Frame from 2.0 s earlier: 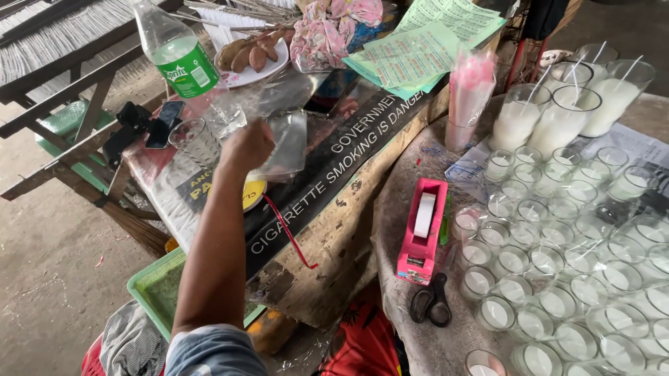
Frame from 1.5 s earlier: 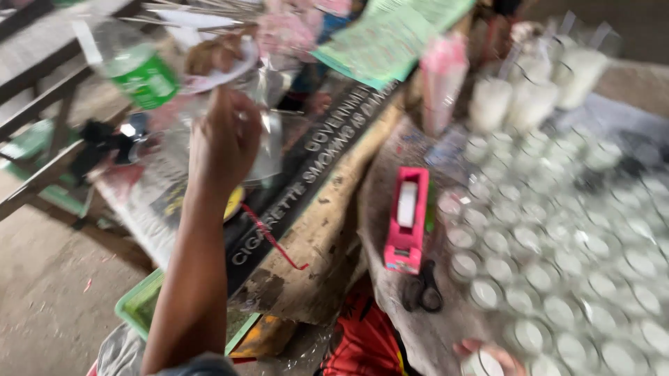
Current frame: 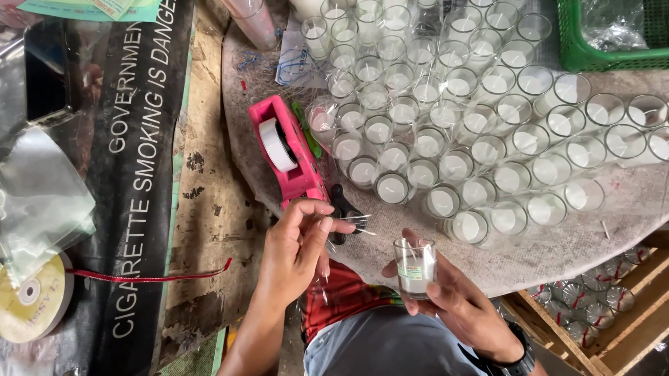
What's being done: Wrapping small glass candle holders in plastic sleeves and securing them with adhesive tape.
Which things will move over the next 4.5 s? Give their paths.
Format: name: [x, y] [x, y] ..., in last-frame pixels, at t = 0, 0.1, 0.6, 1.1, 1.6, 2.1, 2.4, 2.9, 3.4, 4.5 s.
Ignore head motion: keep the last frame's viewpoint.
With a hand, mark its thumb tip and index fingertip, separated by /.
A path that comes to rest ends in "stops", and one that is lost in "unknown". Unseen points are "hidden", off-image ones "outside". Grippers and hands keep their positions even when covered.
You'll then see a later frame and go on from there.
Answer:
small glass candle holder: [416, 268] [417, 268] [421, 269] [415, 278] [416, 273] [404, 267] [389, 277] [394, 293] [394, 291] [396, 282]
clear plastic sleeve: [361, 245] [364, 245] [361, 253] [390, 263] [395, 259] [386, 249] [372, 261] [388, 274] [382, 273] [375, 272]
left hand: [327, 222]/[329, 219] [327, 220]/[330, 217] [300, 210]/[314, 210] [270, 203]/[265, 201] [285, 191]/[284, 195] [294, 215]/[292, 224] [274, 241]/[280, 241] [399, 291]/[387, 290] [394, 293]/[394, 278] [367, 322]/[355, 217]
right hand: [432, 285]/[405, 233] [434, 287]/[406, 234] [439, 291]/[411, 235] [434, 296]/[407, 242] [435, 294]/[403, 242] [424, 288]/[392, 241] [409, 299]/[373, 247] [399, 314]/[381, 249] [396, 318]/[383, 252] [403, 309]/[390, 251]

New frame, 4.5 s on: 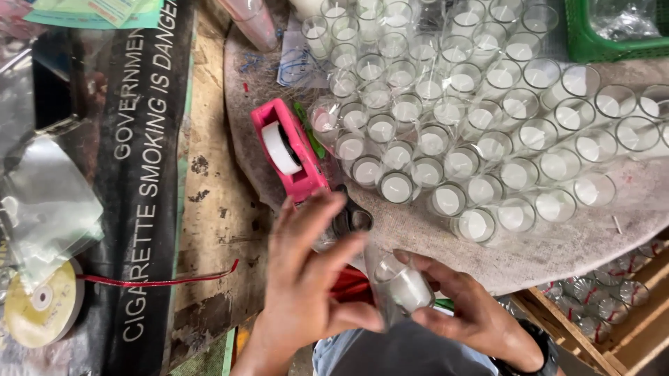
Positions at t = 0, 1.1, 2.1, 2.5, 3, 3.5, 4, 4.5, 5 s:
small glass candle holder: [405, 286] [440, 260] [436, 265] [436, 264] [429, 259] [423, 265] [437, 262] [428, 263] [423, 262]
clear plastic sleeve: [384, 277] [394, 246] [424, 238] [419, 232] [429, 231] [425, 233] [438, 230] [425, 229] [416, 227]
left hand: [377, 332]/[362, 225] [344, 216]/[343, 219] [383, 231]/[368, 206] [386, 232]/[373, 210] [404, 236]/[391, 217] [409, 254]/[399, 231] [417, 275]/[400, 271] [419, 264]/[401, 270] [418, 260]/[398, 266]
right hand: [412, 314]/[398, 254] [493, 246]/[421, 248] [490, 265]/[416, 238] [460, 266]/[419, 240] [446, 257]/[422, 247] [435, 275]/[416, 250] [443, 271]/[417, 240] [450, 256]/[415, 249] [418, 277]/[409, 234]

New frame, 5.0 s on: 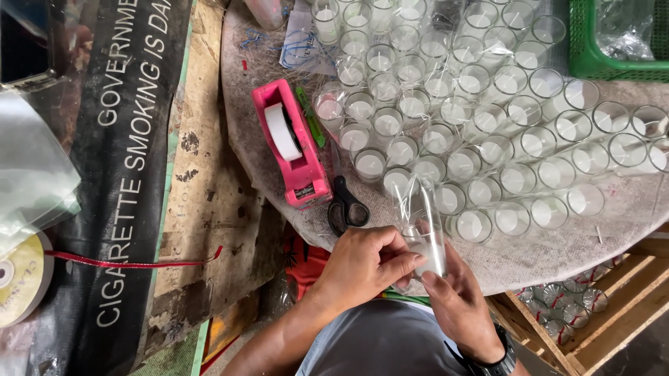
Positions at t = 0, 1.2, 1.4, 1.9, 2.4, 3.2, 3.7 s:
small glass candle holder: [426, 258] [444, 256] [437, 255] [422, 255] [424, 264] [435, 259] [440, 269]
clear plastic sleeve: [421, 222] [439, 222] [430, 220] [411, 226] [413, 229] [424, 224] [427, 236]
left hand: [423, 256]/[401, 261] [308, 214]/[302, 218] [307, 213]/[304, 214] [324, 252]/[324, 254] [418, 276]/[386, 270] [422, 274]/[400, 277] [437, 288]/[408, 281]
right hand: [422, 273]/[412, 230] [446, 278]/[433, 230] [441, 278]/[423, 231] [424, 274]/[412, 226] [418, 283]/[413, 240] [450, 266]/[424, 229] [457, 280]/[430, 246]

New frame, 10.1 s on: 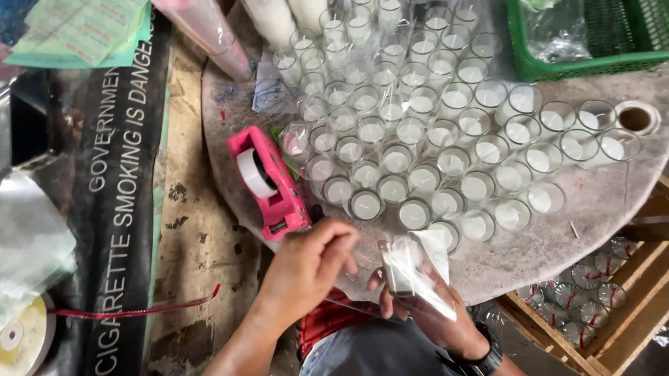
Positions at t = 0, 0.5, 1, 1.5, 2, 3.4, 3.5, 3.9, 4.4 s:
small glass candle holder: [402, 268] [392, 274] [389, 276] [397, 282] [393, 282] [362, 300] [364, 304] [360, 306] [363, 300]
clear plastic sleeve: [402, 274] [344, 265] [347, 260] [372, 283] [384, 270] [351, 288] [356, 289] [354, 291] [356, 285]
left hand: [354, 242]/[355, 244] [302, 226]/[307, 229] [298, 226]/[304, 229] [234, 215]/[238, 220] [265, 216]/[266, 220] [352, 314]/[341, 314] [363, 307]/[353, 311] [368, 301]/[361, 293] [377, 367]/[376, 287]
right hand: [417, 282]/[383, 251] [415, 283]/[383, 242] [409, 295]/[379, 242] [415, 302]/[391, 254] [407, 309]/[383, 256] [370, 320]/[346, 283] [370, 324]/[345, 292] [371, 329]/[343, 305] [366, 323]/[359, 303]

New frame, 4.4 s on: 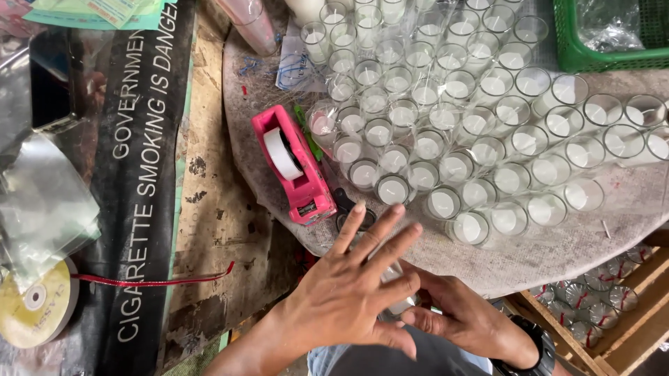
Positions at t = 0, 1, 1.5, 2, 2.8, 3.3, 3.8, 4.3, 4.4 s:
small glass candle holder: [398, 292] [417, 284] [444, 292] [444, 271] [430, 265] [426, 271] [424, 266] [428, 265] [430, 265]
clear plastic sleeve: [393, 277] [403, 270] [426, 275] [391, 257] [414, 243] [409, 246] [426, 235] [430, 227] [433, 226]
left hand: [420, 363]/[416, 281] [373, 277]/[388, 296] [388, 277]/[436, 276] [345, 231]/[342, 233] [369, 218]/[356, 196] [384, 222]/[363, 194] [401, 231]/[387, 205] [390, 239]/[385, 219] [382, 248]/[390, 231]
right hand: [404, 317]/[391, 295] [434, 316]/[402, 249] [468, 322]/[415, 266] [477, 280]/[416, 248] [464, 265]/[416, 244] [448, 272]/[406, 243] [436, 265]/[408, 242] [451, 250]/[408, 233] [450, 248]/[410, 234]

